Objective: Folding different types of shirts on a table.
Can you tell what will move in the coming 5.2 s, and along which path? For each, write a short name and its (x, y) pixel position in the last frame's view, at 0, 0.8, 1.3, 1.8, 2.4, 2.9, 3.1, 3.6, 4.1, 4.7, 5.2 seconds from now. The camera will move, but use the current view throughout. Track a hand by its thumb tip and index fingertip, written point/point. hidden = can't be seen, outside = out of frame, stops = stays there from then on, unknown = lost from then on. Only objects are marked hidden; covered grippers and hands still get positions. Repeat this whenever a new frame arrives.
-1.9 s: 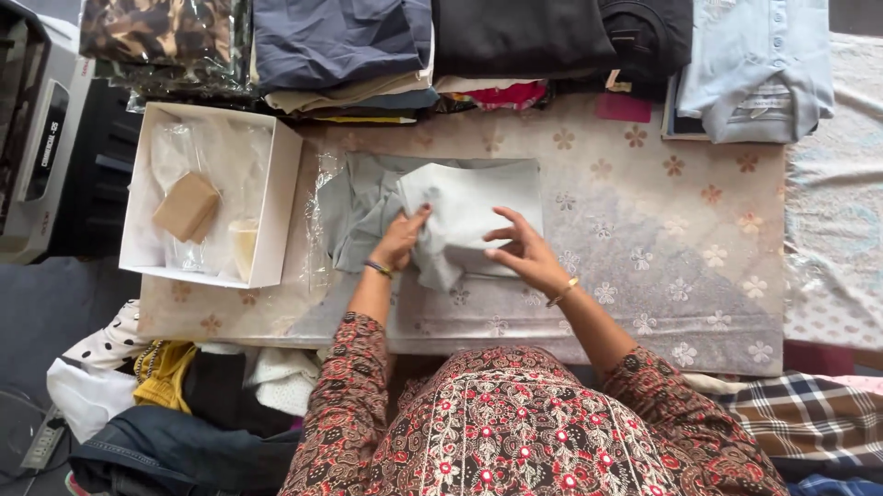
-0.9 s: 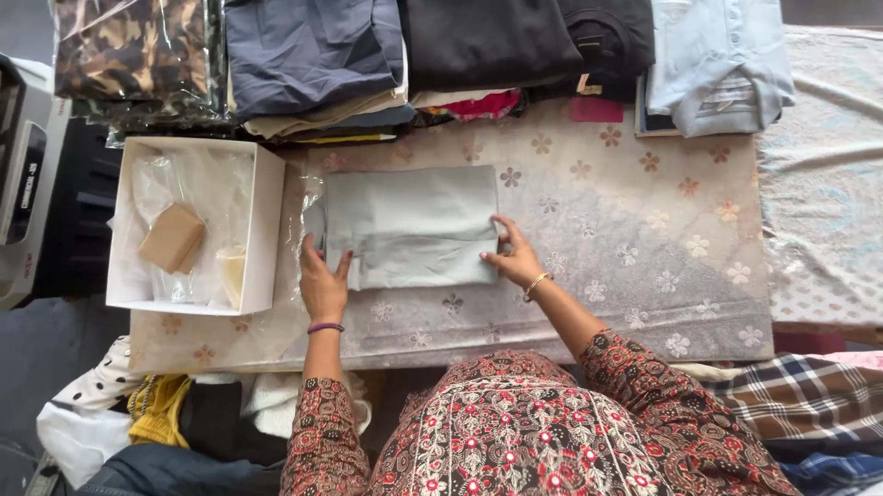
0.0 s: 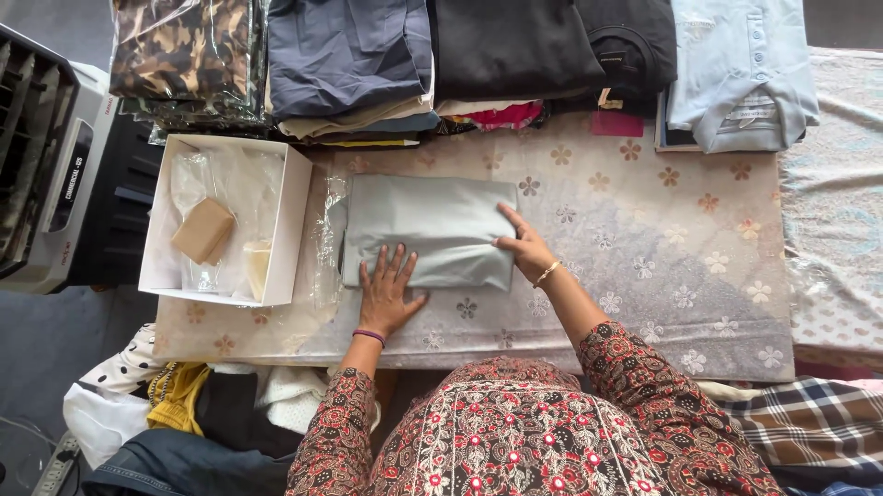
light grey polo shirt: (429, 231) (588, 282) (523, 227) (528, 227) (521, 228) (524, 223) stops
left hand: (431, 299)/(414, 251) (511, 308)/(528, 290) (485, 278)/(454, 244) (509, 268)/(508, 258) (497, 253)/(493, 247) (488, 306)/(469, 298) (485, 301)/(469, 294) (485, 302)/(469, 294) (486, 305)/(467, 280) (540, 313)/(545, 300) (546, 326)/(547, 304)
right hand: (493, 246)/(494, 206) (669, 243)/(667, 202) (586, 240)/(609, 218) (544, 280)/(558, 261) (556, 254)/(550, 256) (547, 309)/(562, 306) (564, 303)/(563, 299) (576, 305)/(577, 300) (561, 302)/(581, 291) (576, 300)/(582, 289) (581, 290)/(584, 283)

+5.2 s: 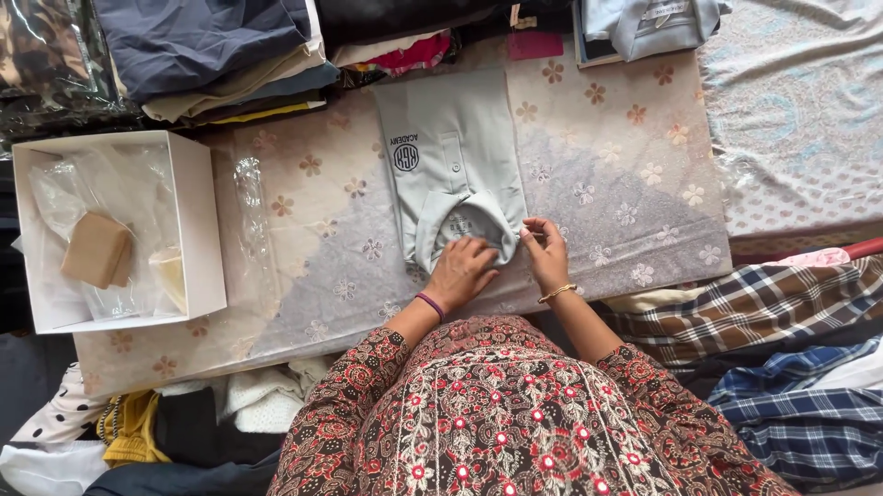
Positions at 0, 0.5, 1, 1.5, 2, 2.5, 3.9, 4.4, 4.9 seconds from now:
light grey polo shirt: (451, 167) (447, 174) (445, 171) (447, 177) (450, 187) (454, 183) (456, 190) (468, 191) (639, 216)
left hand: (496, 274)/(493, 252) (413, 250)/(406, 220) (398, 251)/(394, 257) (412, 216)/(402, 188) (429, 176)/(412, 139) (426, 137)/(405, 100) (420, 237)/(407, 233) (433, 222)/(426, 201) (489, 160)/(513, 132)
right hand: (524, 229)/(526, 221) (508, 249)/(512, 212) (509, 251)/(509, 219) (498, 231)/(501, 197) (468, 197)/(476, 158) (454, 140)/(473, 96) (516, 229)/(531, 222) (524, 219)/(519, 207) (678, 157)/(648, 133)

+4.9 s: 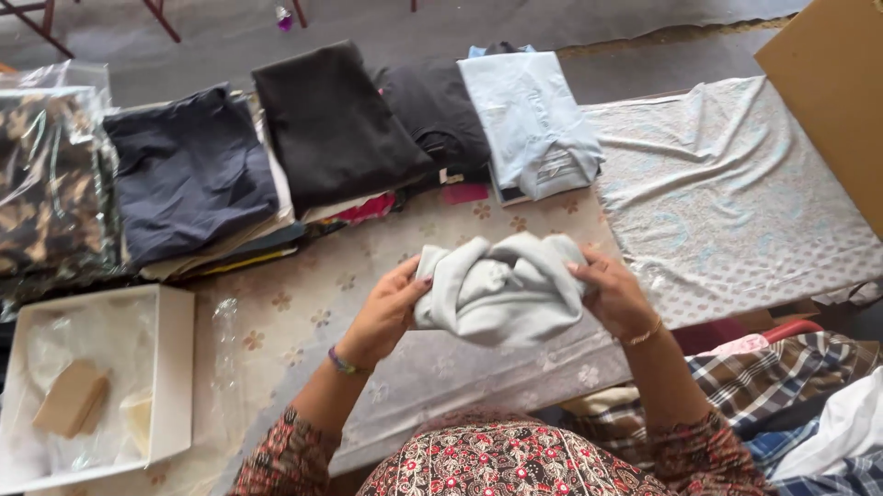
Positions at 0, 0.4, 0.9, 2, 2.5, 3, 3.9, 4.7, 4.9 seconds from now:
light grey polo shirt: (499, 285) (568, 58) (522, 110) (509, 133) stops
navy and white plaid shirt: hidden hidden hidden outside (786, 485) (807, 479) (520, 330) (598, 204) (585, 171)
left hand: (431, 275)/(448, 255) (496, 58)/(507, 37) (482, 168)/(475, 149) (373, 386)/(367, 354) (368, 391)/(363, 362) (366, 392)/(362, 365) (346, 349)/(341, 344) (477, 84)/(485, 70) (409, 83)/(410, 81)
right hand: (573, 263)/(551, 249) (652, 51)/(634, 34) (578, 162)/(571, 154) (799, 385)/(838, 395) (851, 427)/(857, 424) (880, 411)/(877, 406) (559, 309)/(563, 290) unknown

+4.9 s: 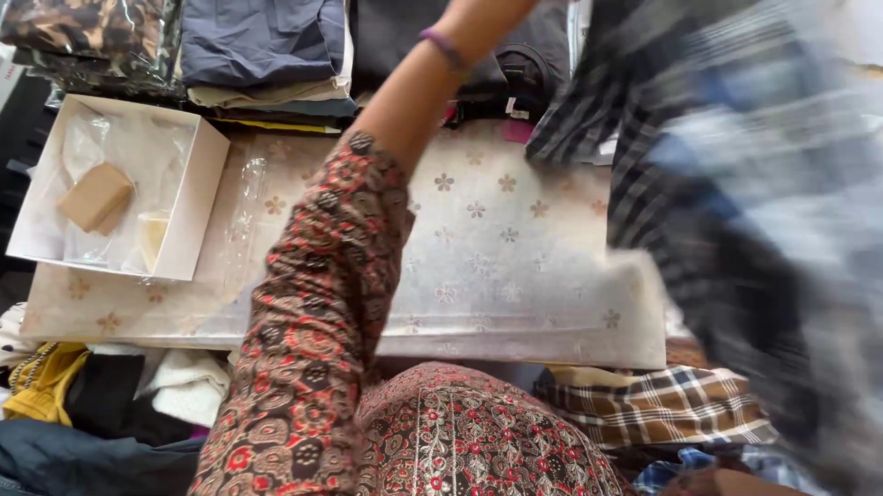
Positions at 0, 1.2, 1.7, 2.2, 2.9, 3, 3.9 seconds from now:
navy and white plaid shirt: (745, 207) (483, 239) (439, 232) (443, 230) (443, 244) (443, 245) (437, 253)
left hand: (543, 12)/(545, 10) (315, 259)/(311, 259) (253, 199)/(246, 193) (317, 296)/(289, 290) (322, 362)/(308, 339) (308, 338)/(290, 326) (269, 325)/(253, 322)
right hand: (769, 441)/(788, 402) (456, 360)/(447, 331) (394, 354)/(390, 336) (560, 306)/(586, 299) (570, 334)/(593, 322) (571, 330)/(599, 315) (567, 342)/(591, 317)

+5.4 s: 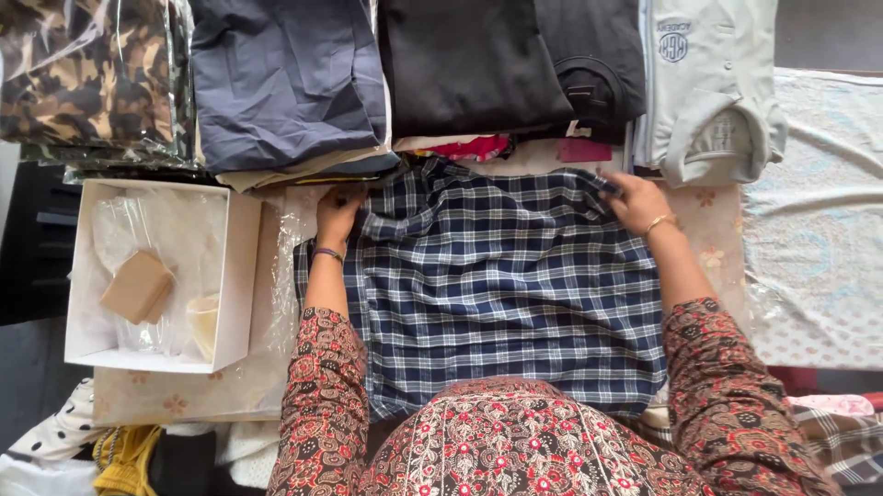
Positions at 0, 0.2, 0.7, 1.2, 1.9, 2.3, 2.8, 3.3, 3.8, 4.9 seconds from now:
navy and white plaid shirt: (490, 282) (489, 283) (493, 291) (488, 297) (499, 287) (466, 285) (497, 256) (505, 260) (503, 258) (494, 268)
left hand: (362, 190)/(360, 190) (364, 196)/(360, 197) (371, 225)/(362, 212) (344, 213)/(338, 202) (404, 274)/(403, 247) (361, 276)/(341, 251) (322, 304)/(310, 301) (387, 298)/(366, 295) (422, 218)/(379, 184) (394, 429)/(394, 430)
right hand: (603, 197)/(603, 176) (615, 169)/(613, 161) (593, 212)/(543, 223) (604, 192)/(606, 174) (529, 288)/(532, 255) (575, 257)/(597, 231) (643, 311)/(670, 288) (639, 312)/(664, 293) (640, 313)/(665, 295) (593, 394)/(606, 347)

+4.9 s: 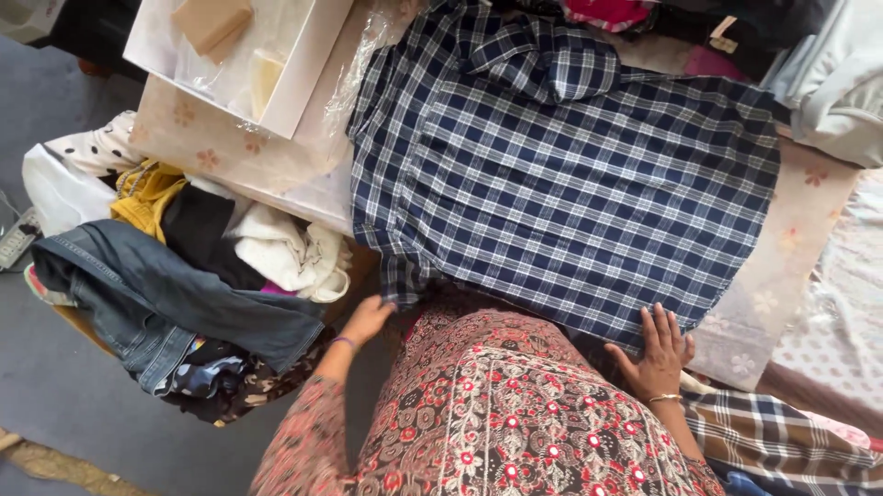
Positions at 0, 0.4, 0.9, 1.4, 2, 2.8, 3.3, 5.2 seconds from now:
navy and white plaid shirt: (559, 186) (551, 177) (565, 148) (559, 149) (561, 145) (559, 145) (565, 143) (577, 156)
left hand: (394, 304)/(393, 304) (350, 229)/(344, 176) (375, 108)/(383, 81) (415, 216)/(372, 175) (369, 131)/(357, 108) (370, 145)/(359, 151) (375, 155)/(371, 153) (365, 394)/(361, 393)
right hand: (608, 347)/(644, 310) (589, 334)/(603, 294) (716, 282)/(718, 271) (692, 246)/(710, 236) (699, 259)/(705, 262) (712, 268)/(722, 282) (707, 250)/(727, 248) (648, 256)/(669, 240)

